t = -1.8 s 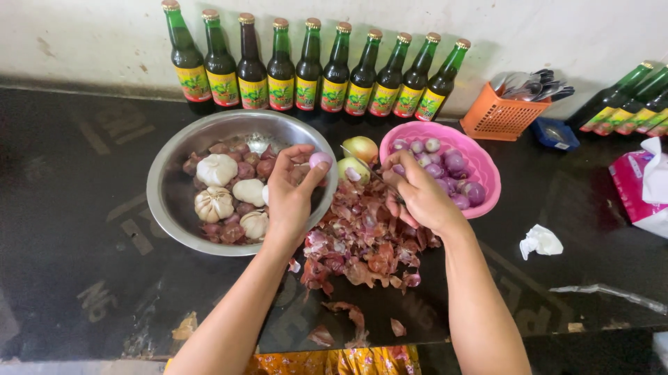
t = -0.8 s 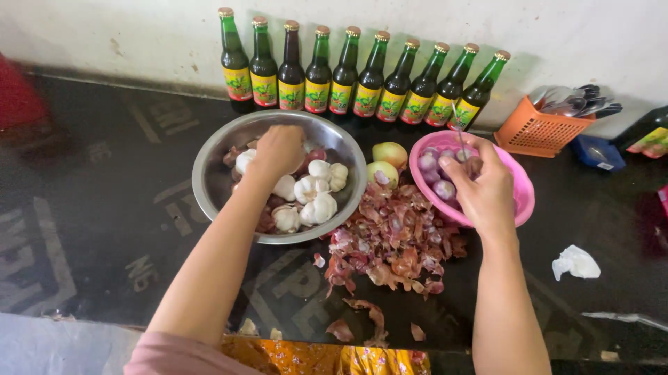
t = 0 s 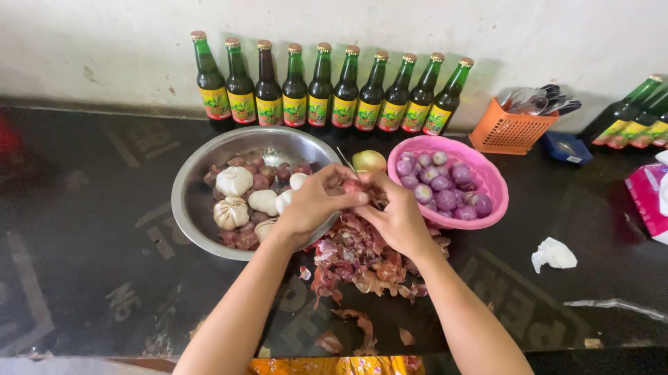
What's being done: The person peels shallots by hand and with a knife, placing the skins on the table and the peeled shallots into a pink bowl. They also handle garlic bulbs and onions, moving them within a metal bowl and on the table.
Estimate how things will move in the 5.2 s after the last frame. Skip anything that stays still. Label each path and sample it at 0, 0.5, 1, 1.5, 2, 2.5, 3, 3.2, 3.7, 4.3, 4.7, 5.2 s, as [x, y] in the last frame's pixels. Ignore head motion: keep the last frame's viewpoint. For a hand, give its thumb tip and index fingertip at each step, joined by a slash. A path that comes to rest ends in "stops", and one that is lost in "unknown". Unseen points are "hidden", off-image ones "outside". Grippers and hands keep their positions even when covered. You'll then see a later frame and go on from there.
knife with orange handle: [355, 175] [404, 175] [353, 189] [351, 178] [373, 193] [379, 193] [361, 181] [353, 191] [361, 181] [365, 230] [373, 252] [383, 280]
pinkish-red shallot: [353, 187] [357, 190] [328, 170] [342, 182] [345, 177] [340, 182] [333, 172] [332, 173] [321, 169] [265, 161] [266, 160] [273, 162]
left hand: [362, 201]/[355, 180] [353, 190]/[360, 171] [331, 175]/[329, 159] [351, 193]/[337, 175] [344, 189]/[345, 164] [324, 175]/[343, 166] [328, 181]/[331, 159] [332, 181]/[330, 163] [323, 180]/[314, 153] [268, 163]/[257, 150] [272, 163]/[259, 150] [278, 165]/[266, 151]
right hand: [352, 204]/[359, 181] [384, 173]/[382, 176] [352, 194]/[346, 173] [357, 187]/[356, 184] [379, 175]/[366, 176] [385, 173]/[365, 172] [372, 189]/[360, 171] [355, 198]/[349, 168] [356, 198]/[358, 173] [363, 248]/[365, 228] [393, 259]/[375, 249] [364, 276]/[347, 279]

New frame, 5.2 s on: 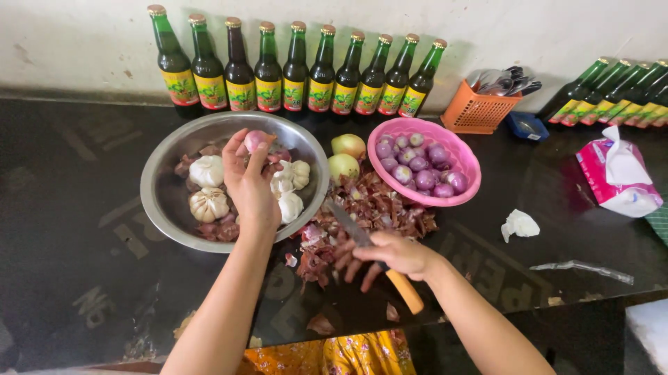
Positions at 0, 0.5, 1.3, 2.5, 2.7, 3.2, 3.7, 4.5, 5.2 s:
knife with orange handle: [374, 255] [375, 250] [359, 139] [407, 147] [360, 147] [351, 153] [380, 162] [352, 160] [366, 159]
pinkish-red shallot: [256, 142] [276, 139] hidden [353, 133] [343, 134] [338, 146] stops
pale yellow-green onion: [342, 168] [342, 168] [328, 140] [338, 127] stops
left hand: [262, 144]/[248, 130] [281, 147]/[257, 125] [357, 216]/[369, 193] [353, 144]/[354, 121] [340, 140]/[340, 122] [345, 152]/[333, 139] [338, 155]/[341, 138] [344, 160]/[338, 134] [337, 151]/[340, 142]
right hand: [355, 253]/[338, 257] [355, 244]/[332, 243] [335, 155]/[327, 132] [405, 158]/[401, 129] [365, 151]/[355, 127] [355, 160]/[357, 136] [381, 143]/[373, 157] [355, 165]/[352, 137] [364, 159]/[351, 145]

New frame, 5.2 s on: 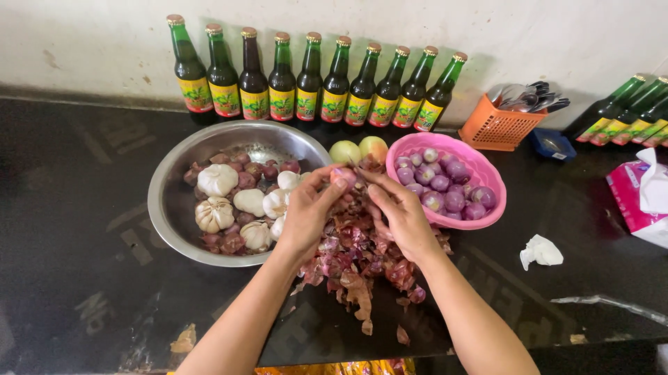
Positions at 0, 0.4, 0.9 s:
knife with orange handle: [374, 189] [371, 187] [387, 203]

